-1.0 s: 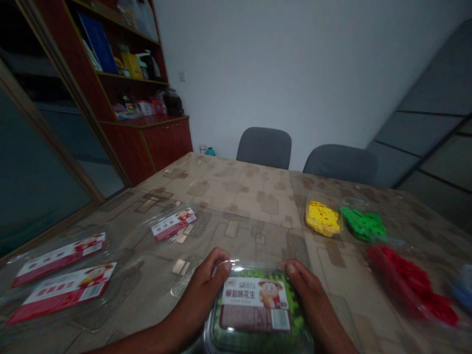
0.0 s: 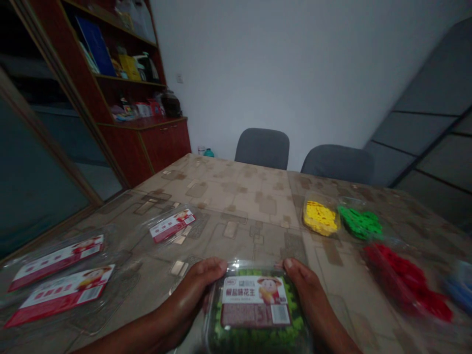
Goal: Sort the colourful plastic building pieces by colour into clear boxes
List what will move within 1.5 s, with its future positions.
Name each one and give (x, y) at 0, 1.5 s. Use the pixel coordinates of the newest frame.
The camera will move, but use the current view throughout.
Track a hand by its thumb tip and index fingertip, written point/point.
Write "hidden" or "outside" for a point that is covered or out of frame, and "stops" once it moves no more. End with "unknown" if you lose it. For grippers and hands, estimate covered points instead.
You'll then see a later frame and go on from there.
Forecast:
clear box of lime green pieces: (256, 315) (256, 324)
right hand: (284, 257)/(281, 277) (301, 297)/(286, 289)

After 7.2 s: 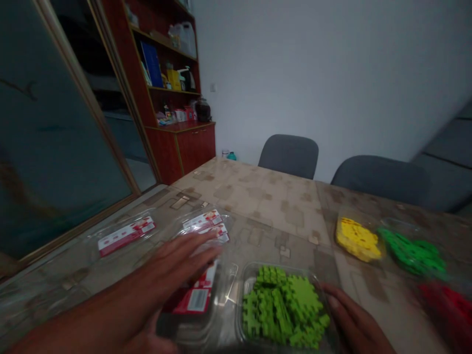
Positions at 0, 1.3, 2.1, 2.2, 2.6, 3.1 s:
clear box of lime green pieces: (285, 309) (287, 316) (291, 322) (290, 322) (292, 321) (294, 324)
clear lid with red bean-snack label: (189, 290) (286, 306) (290, 314) stops
left hand: outside/(231, 263) (254, 268)/(251, 271) (255, 280)/(251, 285) stops
right hand: (327, 299)/(315, 289) (321, 284)/(302, 287) (312, 271)/(302, 284) (311, 270)/(300, 281) (312, 266)/(308, 286) (309, 264)/(315, 286)

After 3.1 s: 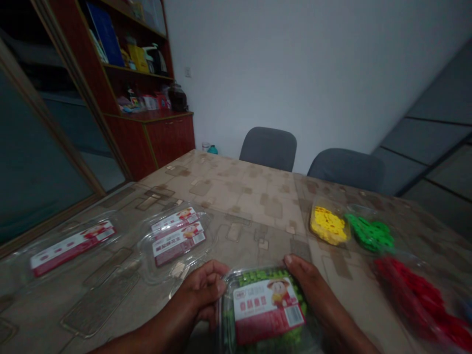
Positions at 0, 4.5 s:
clear lid with red bean-snack label: (268, 308) (273, 298)
left hand: (230, 280)/(229, 281) (258, 341)/(267, 285)

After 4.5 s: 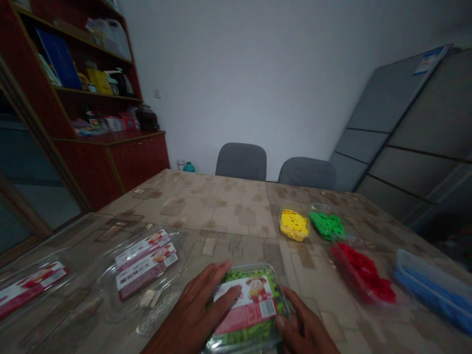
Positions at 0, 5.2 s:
clear box of red pieces: (362, 273) (254, 301)
left hand: (232, 349)/(237, 290) (217, 288)/(225, 266)

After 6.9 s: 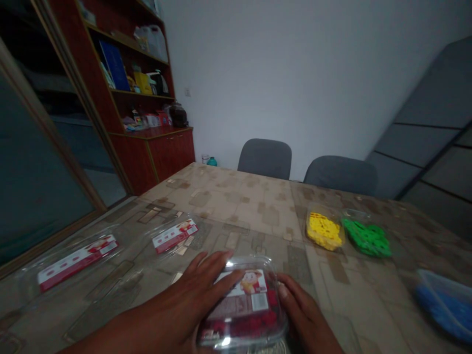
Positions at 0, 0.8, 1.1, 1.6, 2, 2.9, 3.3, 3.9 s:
clear lid with brown peanut label: (237, 297) (239, 297) (240, 296) (236, 300) (236, 298) (249, 318) stops
left hand: outside/(244, 275) outside/(244, 280) outside/(244, 280) (212, 333)/(226, 267) (209, 270)/(205, 275) (221, 283)/(217, 291) unknown
right hand: (281, 284)/(266, 276) (262, 251)/(263, 272) (263, 252)/(263, 273) (272, 279)/(261, 275) (271, 278)/(261, 274) (263, 257)/(271, 280) (262, 256)/(269, 279) (269, 258)/(274, 283)

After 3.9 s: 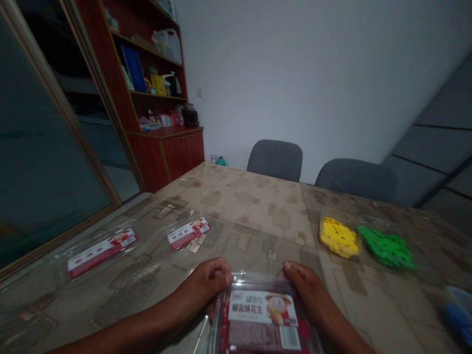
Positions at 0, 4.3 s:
clear lid with red and white label: (188, 233) (222, 245)
left hand: (239, 273)/(229, 285) (195, 222)/(207, 214)

